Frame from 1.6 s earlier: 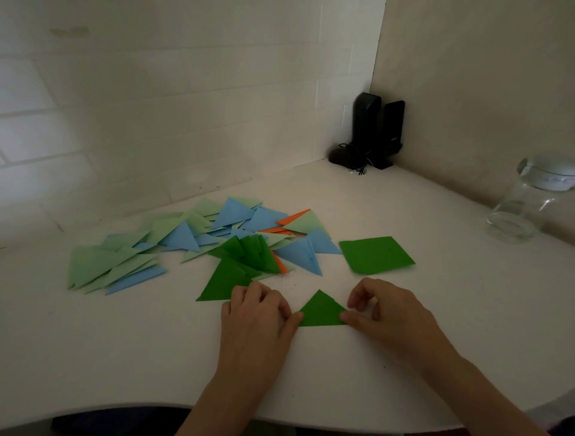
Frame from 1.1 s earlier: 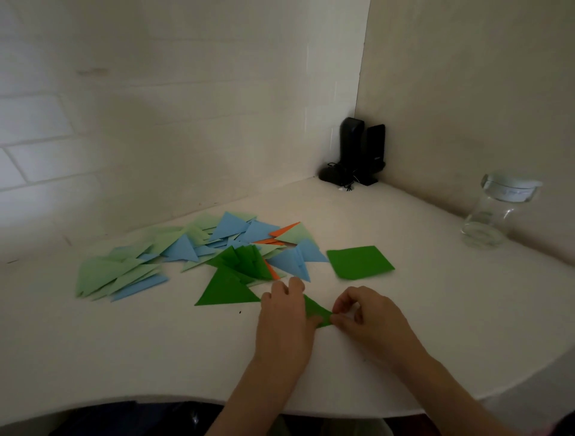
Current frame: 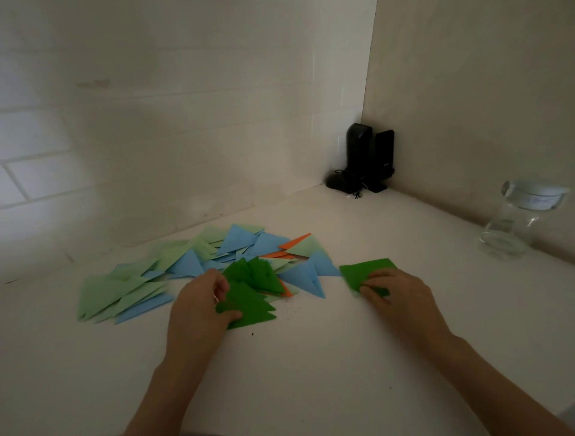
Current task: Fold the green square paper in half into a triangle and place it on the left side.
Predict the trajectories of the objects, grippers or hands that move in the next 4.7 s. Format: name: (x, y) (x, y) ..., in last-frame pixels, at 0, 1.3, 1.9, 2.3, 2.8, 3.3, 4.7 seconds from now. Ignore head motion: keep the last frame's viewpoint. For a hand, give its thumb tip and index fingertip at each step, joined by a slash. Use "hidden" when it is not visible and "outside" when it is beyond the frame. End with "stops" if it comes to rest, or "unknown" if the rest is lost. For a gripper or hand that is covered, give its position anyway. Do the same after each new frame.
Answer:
dark green paper sheet: (370, 275) (360, 327) (359, 323) (362, 332) (355, 341) stops
left hand: (240, 318)/(228, 295) (349, 352)/(342, 351) (356, 350)/(344, 346) (339, 349)/(343, 343) (336, 373)/(354, 343) (342, 355)/(334, 354) (377, 365)/(359, 356)
right hand: (362, 290)/(363, 284) (353, 364)/(366, 363) (350, 359)/(365, 347) (370, 361)/(371, 349) (364, 358)/(363, 356) (363, 375)/(368, 368) (373, 317)/(371, 300)

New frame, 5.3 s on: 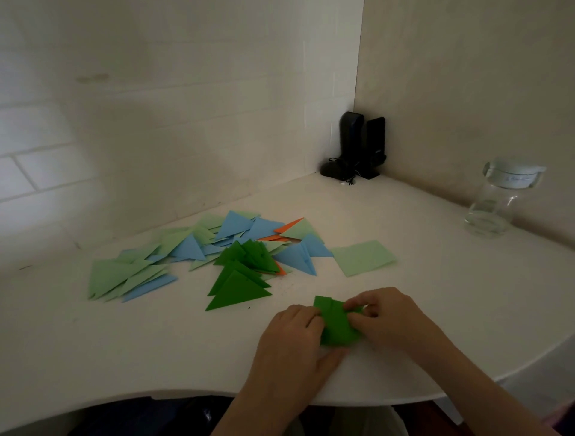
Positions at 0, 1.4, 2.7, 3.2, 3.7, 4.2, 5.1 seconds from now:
dark green paper sheet: (336, 321) (315, 312) (242, 297) (242, 294) (251, 295) (236, 297) (236, 297)
pale green paper sheet: (363, 257) (363, 257) (356, 258) (359, 261) (360, 262) (352, 292) (347, 292)
left hand: (347, 348)/(328, 333) (296, 315)/(284, 317) (236, 304)/(225, 294) (229, 289)/(224, 288) (261, 294)/(261, 285) (342, 323)/(340, 313) (339, 311)/(333, 301)
right hand: (348, 312)/(340, 305) (331, 315)/(344, 307) (345, 277)/(361, 248) (348, 274)/(359, 261) (365, 275)/(360, 278) (351, 317)/(348, 322) (344, 321)/(354, 306)

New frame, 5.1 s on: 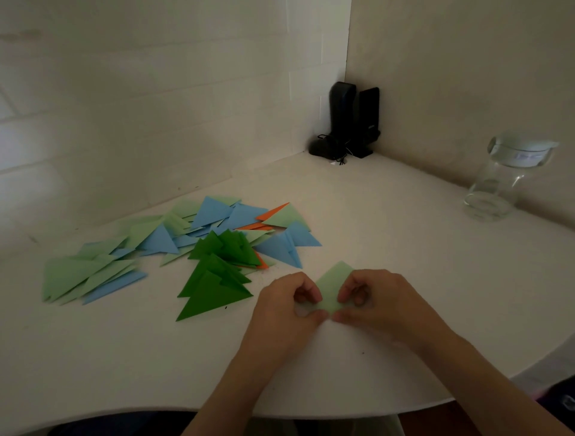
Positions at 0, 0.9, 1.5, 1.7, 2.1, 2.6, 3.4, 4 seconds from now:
pale green paper sheet: (334, 288) (334, 292) (331, 293) (330, 293) (332, 291) (333, 295) (334, 308) (308, 305)
left hand: (326, 309)/(320, 299) (330, 326)/(326, 301) (323, 308)/(316, 315) (330, 309)/(311, 306) (329, 299)/(309, 307) (317, 301)/(305, 292) (343, 334)/(328, 320) (302, 310)/(287, 314)
right hand: (331, 319)/(343, 303) (338, 296)/(338, 292) (339, 332)/(335, 310) (344, 316)/(349, 319) (336, 311)/(353, 316) (352, 315)/(354, 294) (340, 311)/(334, 296) (319, 302)/(328, 305)

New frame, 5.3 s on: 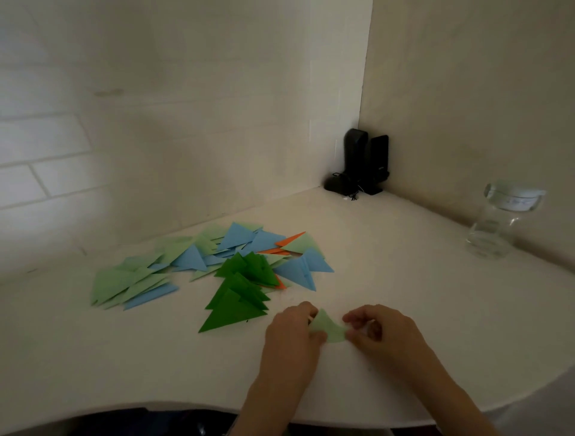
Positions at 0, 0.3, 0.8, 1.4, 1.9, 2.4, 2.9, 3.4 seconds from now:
dark green paper sheet: (232, 311) (232, 311) (232, 311) (232, 311) (232, 311) (232, 311) (232, 311) (247, 296)
pale green paper sheet: (328, 327) (302, 323) (225, 309) (233, 303) (234, 305) (257, 310) (257, 310) (283, 293)
left hand: (324, 321)/(320, 307) (296, 323)/(295, 323) (228, 308)/(225, 310) (232, 304)/(235, 301) (220, 306)/(230, 302) (245, 281)/(249, 276) (254, 278)/(260, 271) (259, 298)/(267, 275)
right hand: (345, 335)/(343, 322) (322, 316)/(333, 321) (244, 305)/(251, 303) (253, 302)/(259, 300) (263, 301)/(265, 301) (287, 284)/(285, 271) (283, 278)/(278, 271) (298, 301)/(295, 307)

